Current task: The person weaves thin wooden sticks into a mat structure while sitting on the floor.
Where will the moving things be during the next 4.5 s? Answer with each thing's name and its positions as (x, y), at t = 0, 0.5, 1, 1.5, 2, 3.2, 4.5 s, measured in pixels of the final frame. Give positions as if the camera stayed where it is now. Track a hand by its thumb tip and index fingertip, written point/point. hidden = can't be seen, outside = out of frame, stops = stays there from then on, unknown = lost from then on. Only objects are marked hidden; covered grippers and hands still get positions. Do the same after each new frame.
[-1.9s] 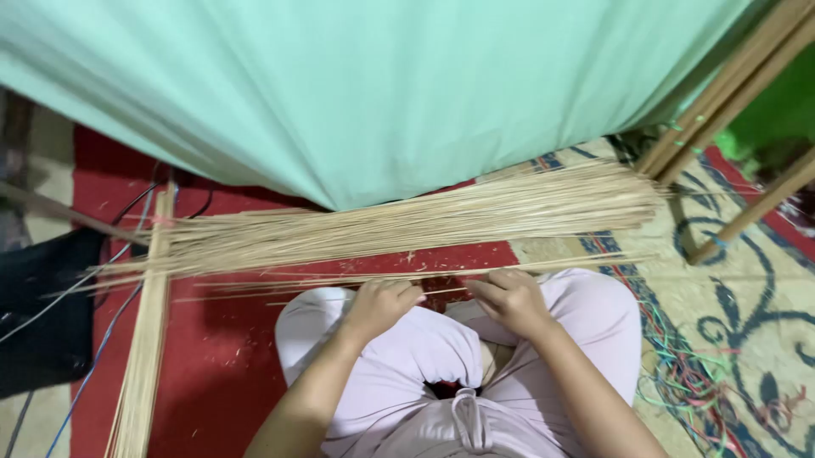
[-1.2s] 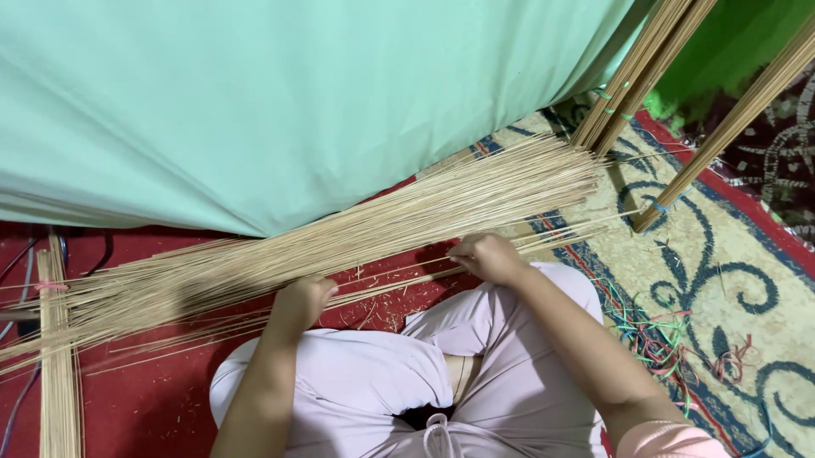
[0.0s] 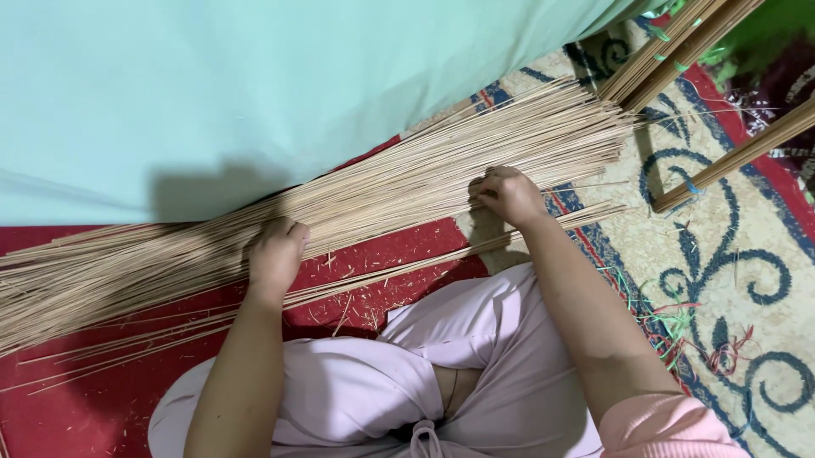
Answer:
thin wooden stick: hidden hidden hidden (361, 237) (351, 292) (352, 305) (352, 304)
left hand: (306, 244)/(300, 241) (308, 245)/(303, 239) (311, 246)/(303, 239) (258, 263)/(262, 259) (280, 337)/(274, 326) (340, 318)/(337, 311) (343, 316)/(341, 307)
right hand: (479, 201)/(480, 193) (479, 194)/(482, 192) (476, 197)/(477, 190) (504, 215)/(505, 214) (524, 242)/(522, 241) (479, 270)/(481, 265) (470, 272)/(469, 267)

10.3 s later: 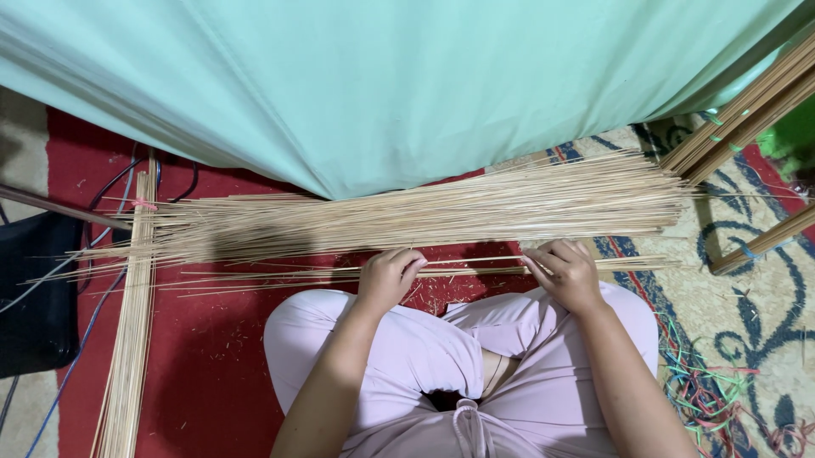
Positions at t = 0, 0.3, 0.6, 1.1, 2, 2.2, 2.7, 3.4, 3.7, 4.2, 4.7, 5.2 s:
left hand: (423, 262)/(422, 259) (422, 267)/(421, 259) (423, 264)/(422, 262) (418, 264)/(414, 262) (424, 262)/(424, 258) (426, 265)/(425, 262) (428, 267)/(426, 265) (425, 267)/(423, 265) (426, 268)/(424, 265) (424, 265)/(421, 262) (460, 277)/(445, 271) (447, 276)/(444, 281)
right hand: (525, 258)/(526, 254) (526, 256)/(527, 253) (526, 257)/(526, 254) (520, 259)/(521, 257) (521, 260)/(521, 257) (515, 262)/(515, 259) (510, 264)/(510, 263) (506, 267)/(507, 265) (509, 265)/(509, 264) (512, 262)/(512, 258) (474, 272)/(473, 269) (466, 279)/(464, 279)

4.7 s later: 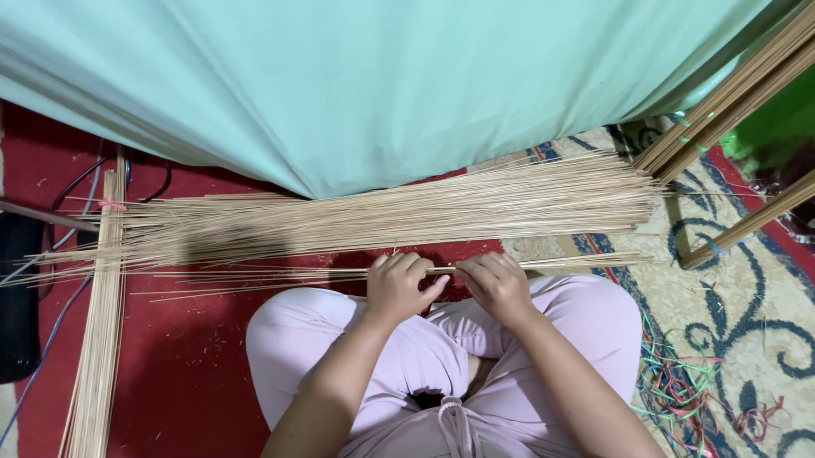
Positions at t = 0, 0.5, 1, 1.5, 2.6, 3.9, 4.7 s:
left hand: (445, 276)/(430, 270) (432, 275)/(429, 280) stops

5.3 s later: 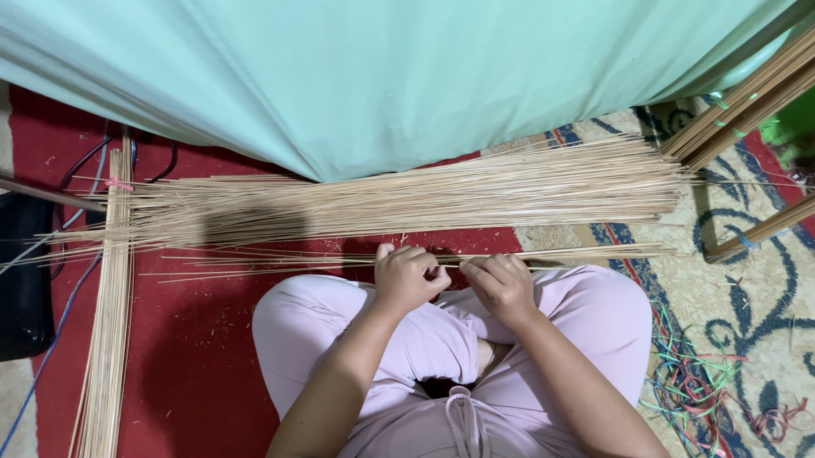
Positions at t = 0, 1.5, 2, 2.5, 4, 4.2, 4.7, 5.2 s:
left hand: (440, 268)/(432, 273) (438, 258)/(432, 234) (445, 264)/(446, 261) (443, 260)/(442, 256) (451, 266)/(449, 262) (450, 267)/(448, 265) (450, 271)/(446, 271) (449, 264)/(444, 264)

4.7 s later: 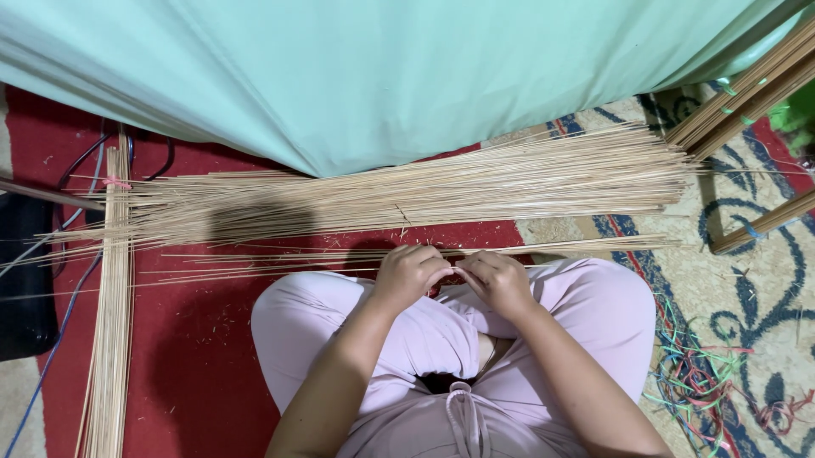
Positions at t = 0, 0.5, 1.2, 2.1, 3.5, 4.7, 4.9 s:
thin wooden stick: (407, 270) (409, 268) (409, 255) (420, 251) (426, 251) hidden hidden
left hand: (449, 266)/(445, 266) (448, 259)/(443, 260) (431, 255)/(429, 251) (413, 257)/(414, 251) (410, 258)/(411, 258) (393, 212)/(394, 205) (406, 206)/(402, 205)
right hand: (459, 268)/(458, 269) (458, 269)/(459, 270) (503, 252)/(503, 251) (542, 249)/(533, 242) (506, 250)/(503, 249) (504, 209)/(501, 204) (498, 205)/(493, 203)

